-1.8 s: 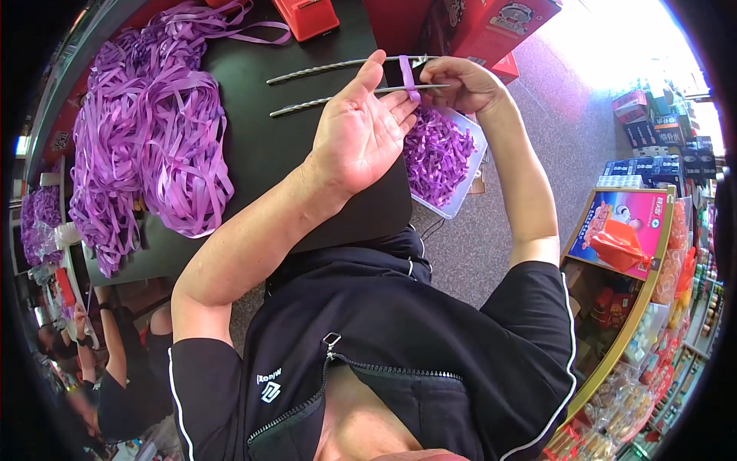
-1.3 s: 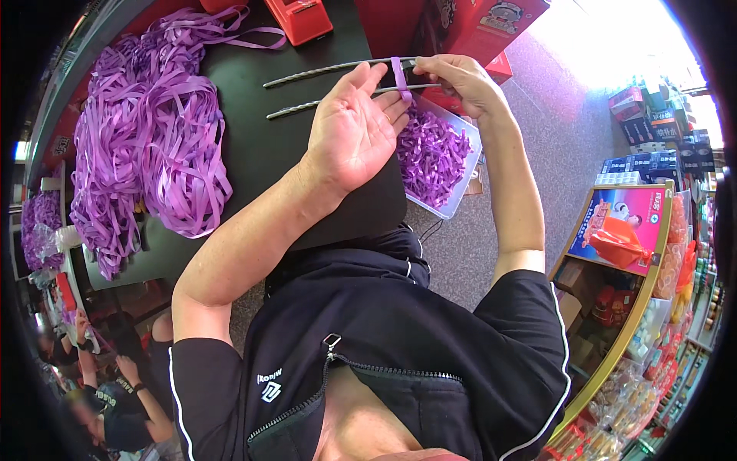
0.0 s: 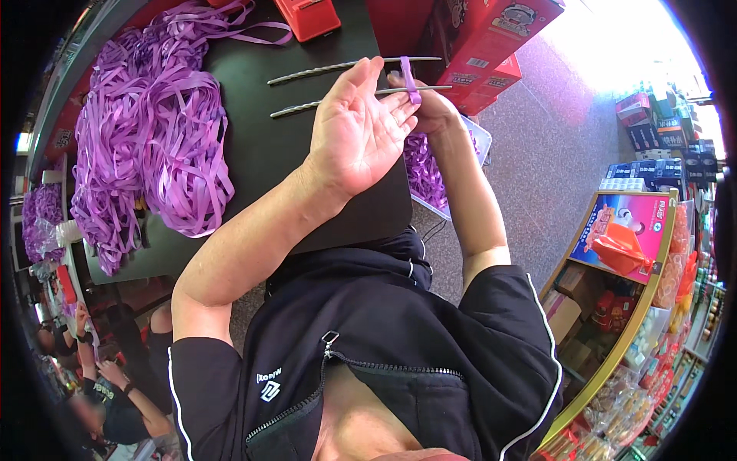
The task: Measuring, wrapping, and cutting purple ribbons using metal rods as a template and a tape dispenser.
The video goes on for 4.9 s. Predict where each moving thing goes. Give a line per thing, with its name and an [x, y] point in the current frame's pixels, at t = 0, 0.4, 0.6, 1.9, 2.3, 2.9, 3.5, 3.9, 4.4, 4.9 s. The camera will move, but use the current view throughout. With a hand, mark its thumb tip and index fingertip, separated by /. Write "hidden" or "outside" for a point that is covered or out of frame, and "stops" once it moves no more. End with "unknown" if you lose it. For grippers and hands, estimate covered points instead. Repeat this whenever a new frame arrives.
left hand: [362, 62]/[388, 61] [360, 60]/[383, 63] [355, 65]/[392, 54] [374, 59]/[399, 51] [374, 58]/[393, 58] [368, 55]/[396, 55] [369, 56]/[393, 58] [406, 65]/[419, 69] [333, 107]/[342, 86] [331, 117]/[347, 85]
right hand: [398, 79]/[386, 85] [415, 77]/[429, 70] [399, 82]/[415, 70] [410, 81]/[417, 65] [408, 76]/[418, 67] [427, 66]/[432, 68] [428, 62]/[427, 74] [427, 55]/[429, 65] [401, 56]/[398, 59] [414, 97]/[418, 106]

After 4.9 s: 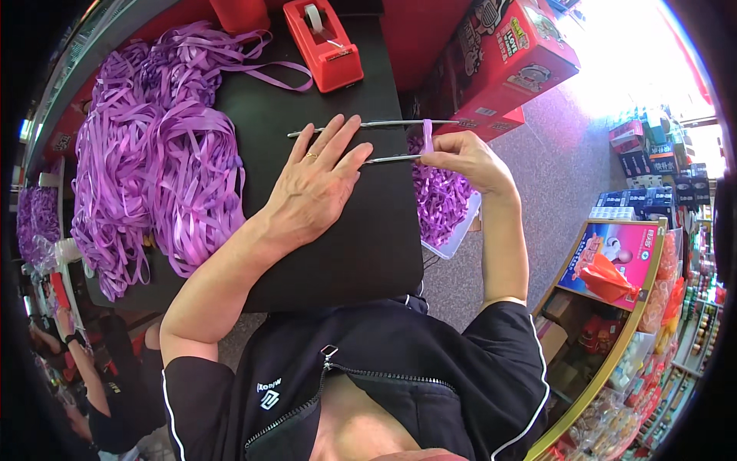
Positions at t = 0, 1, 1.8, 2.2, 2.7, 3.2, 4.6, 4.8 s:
purple ribbon: [427, 138] [489, 136] hidden hidden hidden hidden hidden hidden
purple ribbon: hidden hidden hidden [198, 202] [84, 116] [336, 272] [437, 125] [437, 124]
left hand: [349, 175]/[366, 146] [346, 179]/[364, 145] [210, 282]/[209, 270] [151, 264]/[147, 253] [152, 264]/[147, 253] [238, 128]/[313, 144] [436, 110]/[440, 104] [428, 110]/[432, 104]
right hand: [428, 158]/[429, 163] [492, 124]/[485, 119] [392, 114]/[378, 102] [202, 196]/[207, 178] unknown

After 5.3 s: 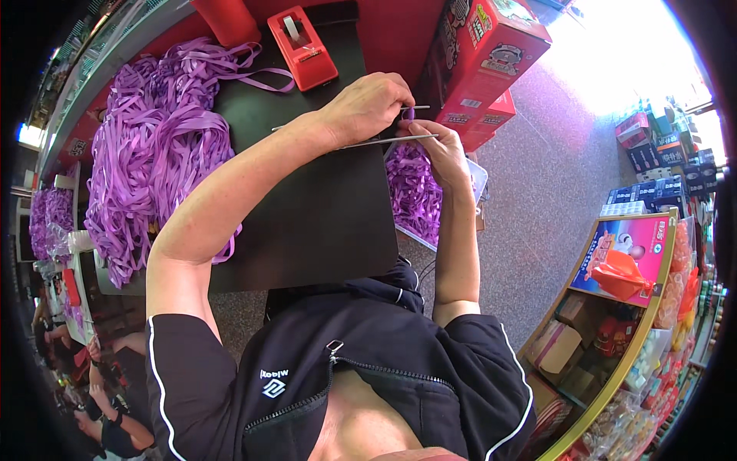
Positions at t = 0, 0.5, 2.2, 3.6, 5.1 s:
purple ribbon: [410, 115] [403, 116] [402, 131] [415, 207] [427, 221]
left hand: [401, 103]/[409, 100] [397, 108]/[395, 103] [402, 98]/[395, 89] [405, 100]/[396, 92] [409, 99]/[401, 96]
right hand: [415, 123]/[404, 125] [410, 117]/[398, 107] [404, 175]/[402, 170] [422, 297]/[422, 290] [433, 329]/[446, 307]

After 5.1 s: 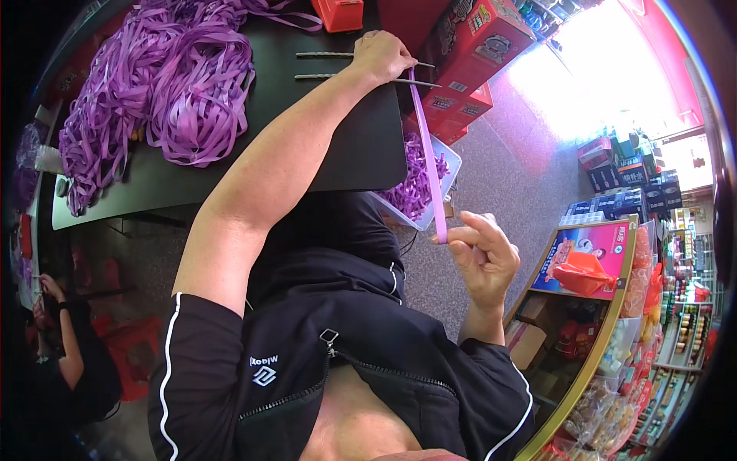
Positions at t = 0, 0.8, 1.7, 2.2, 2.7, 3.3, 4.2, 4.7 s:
purple ribbon: [428, 152] [425, 28] [400, 97] [415, 105] [413, 50] [409, 82] [415, 84] [412, 72]
left hand: [412, 62]/[404, 61] [398, 66]/[404, 63] stops
right hand: [450, 237]/[463, 209] outside [419, 136]/[407, 126] [471, 156]/[446, 126] [456, 9]/outside [438, 110]/[426, 98] [447, 76]/[428, 77] [471, 73]/[462, 67]

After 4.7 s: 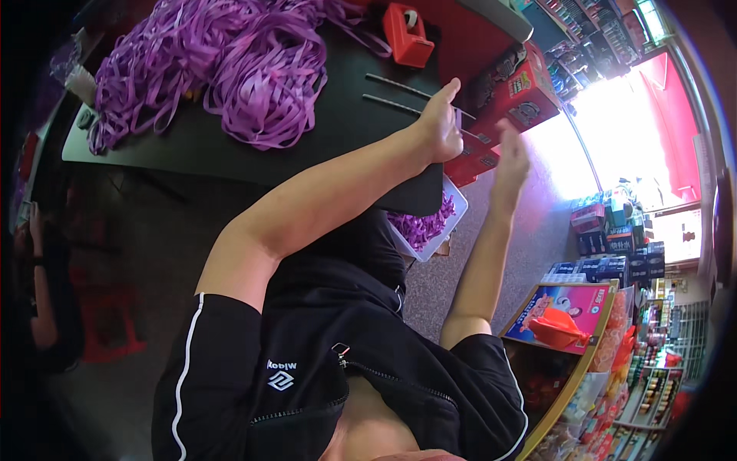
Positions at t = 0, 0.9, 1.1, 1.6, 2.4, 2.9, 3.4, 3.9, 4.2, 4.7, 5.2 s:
left hand: [457, 74]/[457, 96] [456, 79]/[474, 92] [458, 79]/[461, 99] [456, 75]/[462, 93] [453, 80]/[479, 88] [450, 76]/[479, 85] [444, 79]/[460, 91] [478, 103]/[473, 111] [475, 108]/[477, 113] [471, 101]/[473, 110] [452, 83]/[465, 96]
right hand: [506, 131]/[499, 124] [419, 22]/[422, 28] [436, 23]/[439, 30] [431, 35]/[433, 43] [426, 45]/[425, 55] [423, 49]/[422, 52] [485, 87]/[473, 95] [495, 109]/[477, 119] [491, 110]/[472, 118] [483, 119]/[468, 115] [457, 113]/[457, 119]

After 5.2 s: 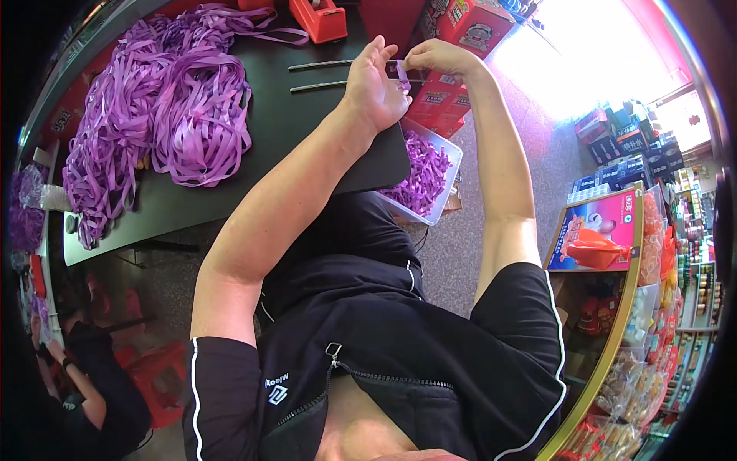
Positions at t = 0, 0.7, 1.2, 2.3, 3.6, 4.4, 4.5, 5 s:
right hand: [404, 66]/[408, 73] [394, 74]/[412, 68] [397, 83]/[385, 83] [423, 71]/[399, 73] [393, 71]/[385, 69] [401, 68]/[413, 73] [405, 67]/[412, 70] [408, 73]/[411, 75]

